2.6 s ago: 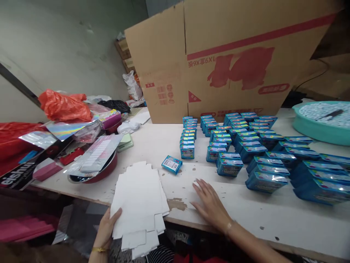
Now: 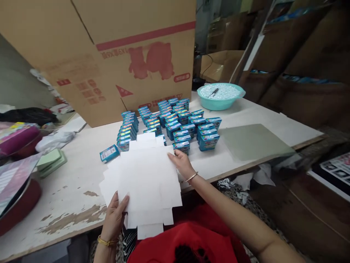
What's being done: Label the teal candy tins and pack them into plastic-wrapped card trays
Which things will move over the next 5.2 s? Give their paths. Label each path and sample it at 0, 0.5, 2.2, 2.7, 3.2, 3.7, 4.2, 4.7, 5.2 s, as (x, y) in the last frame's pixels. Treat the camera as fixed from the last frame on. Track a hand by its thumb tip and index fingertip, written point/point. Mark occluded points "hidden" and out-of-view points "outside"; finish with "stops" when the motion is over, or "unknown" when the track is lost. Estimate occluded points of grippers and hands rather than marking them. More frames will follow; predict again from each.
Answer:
white and teal folding card tray: (149, 183) (149, 193) (147, 188) (146, 187) (144, 194) (144, 193) (143, 185) (140, 184) (137, 183)
left hand: (128, 195)/(126, 187) (128, 202)/(125, 193) (175, 248)/(185, 225) unknown
right hand: (168, 154)/(170, 157) (173, 157)/(176, 162) (165, 187)/(155, 191) (165, 181)/(157, 186) (168, 195)/(165, 179) (166, 206)/(162, 206) (166, 200)/(162, 201) (163, 209)/(153, 207) (157, 204)/(150, 202)

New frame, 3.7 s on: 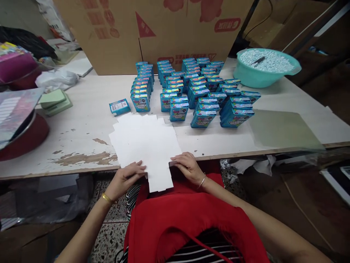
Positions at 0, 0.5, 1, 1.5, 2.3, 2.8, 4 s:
white and teal folding card tray: (154, 148) (153, 141) (150, 139) (150, 137) (148, 136) stops
left hand: (143, 174)/(148, 172) (153, 161)/(153, 166) (153, 159)/(156, 162) (157, 161)/(164, 150) (140, 163)/(130, 151) (146, 153)/(141, 154) (153, 158)/(155, 160)
right hand: (175, 164)/(171, 164) (175, 160)/(169, 160) (171, 166)/(161, 163) (167, 161)/(160, 157) (165, 158)/(155, 155) (159, 162)/(153, 154) (160, 152)/(164, 134)

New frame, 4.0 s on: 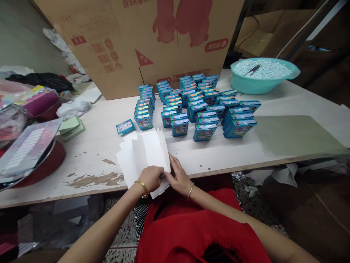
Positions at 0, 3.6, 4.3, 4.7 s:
white and teal folding card tray: (152, 153) (149, 158) (150, 168) (150, 168)
left hand: (160, 176)/(162, 178) (108, 171)/(90, 164) (138, 168)/(147, 162) (142, 166)/(145, 156)
right hand: (165, 171)/(167, 152) (175, 155)/(172, 150) (162, 155)/(162, 149) (162, 161)/(163, 155)

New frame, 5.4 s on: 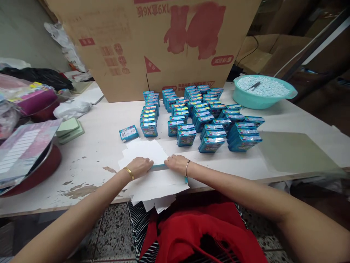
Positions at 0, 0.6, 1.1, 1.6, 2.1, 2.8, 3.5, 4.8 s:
white and teal folding card tray: (157, 178) (159, 169) (160, 165) (163, 165) (162, 165) (164, 167) (168, 174) (167, 163)
left hand: (148, 167)/(148, 167) (153, 178)/(155, 164) (155, 166)/(154, 167) (159, 178)/(158, 177) (161, 177)/(152, 177) (160, 181)/(160, 177) (157, 178)/(165, 171) (168, 191)/(174, 183)
right hand: (170, 164)/(168, 164) (173, 155)/(169, 157) (171, 173)/(168, 158) (177, 169)/(175, 170) (175, 173)/(172, 165) (175, 174)/(178, 171) (176, 187)/(166, 174) (183, 185)/(178, 183)

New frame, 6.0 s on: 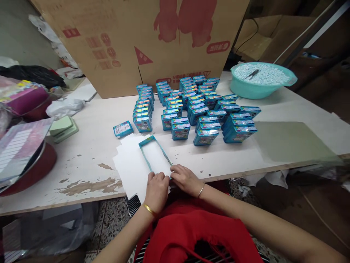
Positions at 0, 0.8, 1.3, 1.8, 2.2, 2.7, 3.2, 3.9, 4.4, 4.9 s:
white and teal folding card tray: (156, 158) (155, 158) (177, 168) (185, 163) (186, 161) (184, 161) (185, 160) (182, 159) (182, 158) (180, 157)
bunch of teal candy tins: (180, 129) (180, 129) (180, 129) (180, 121) (180, 122) (181, 123) (178, 121) (183, 135) stops
bunch of teal candy tins: (206, 131) (206, 131) (206, 131) (206, 131) (206, 131) (206, 131) (206, 131) (206, 131) (209, 126) (192, 161)
left hand: (166, 182)/(168, 183) (164, 181)/(169, 181) (179, 137)/(171, 114) (187, 129)/(178, 108) (183, 129)/(183, 109) (182, 132)/(183, 110) (183, 131)/(172, 105) (211, 137)/(213, 107) (213, 135)/(218, 109) (194, 174)/(195, 136)
right hand: (171, 178)/(171, 179) (172, 168)/(169, 158) (193, 175)/(185, 163) (203, 175)/(197, 159) (202, 173)/(197, 157) (200, 172)/(197, 156) (202, 171)/(198, 156) (197, 163)/(196, 152) (198, 163)/(195, 154) (200, 165)/(196, 154)

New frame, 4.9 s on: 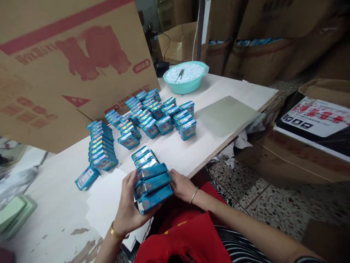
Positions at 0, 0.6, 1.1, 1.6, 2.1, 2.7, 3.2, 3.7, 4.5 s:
clear plastic sleeve: hidden hidden (219, 117) (212, 117) (194, 148) (191, 156) (193, 152) (180, 155) (174, 152)
left hand: (155, 203)/(136, 171) (165, 196)/(159, 168) (166, 187)/(157, 164) (193, 187)/(198, 168) (200, 153)/(197, 156) (191, 163)/(190, 169) (191, 171)/(191, 180) (186, 183)/(192, 175) unknown
right hand: (170, 181)/(163, 172) (166, 186)/(161, 174) (205, 123)/(203, 119) (210, 114)/(208, 112) (204, 148)/(198, 142) (209, 155)/(209, 163) (211, 159)/(205, 158) (187, 166)/(177, 159) unknown

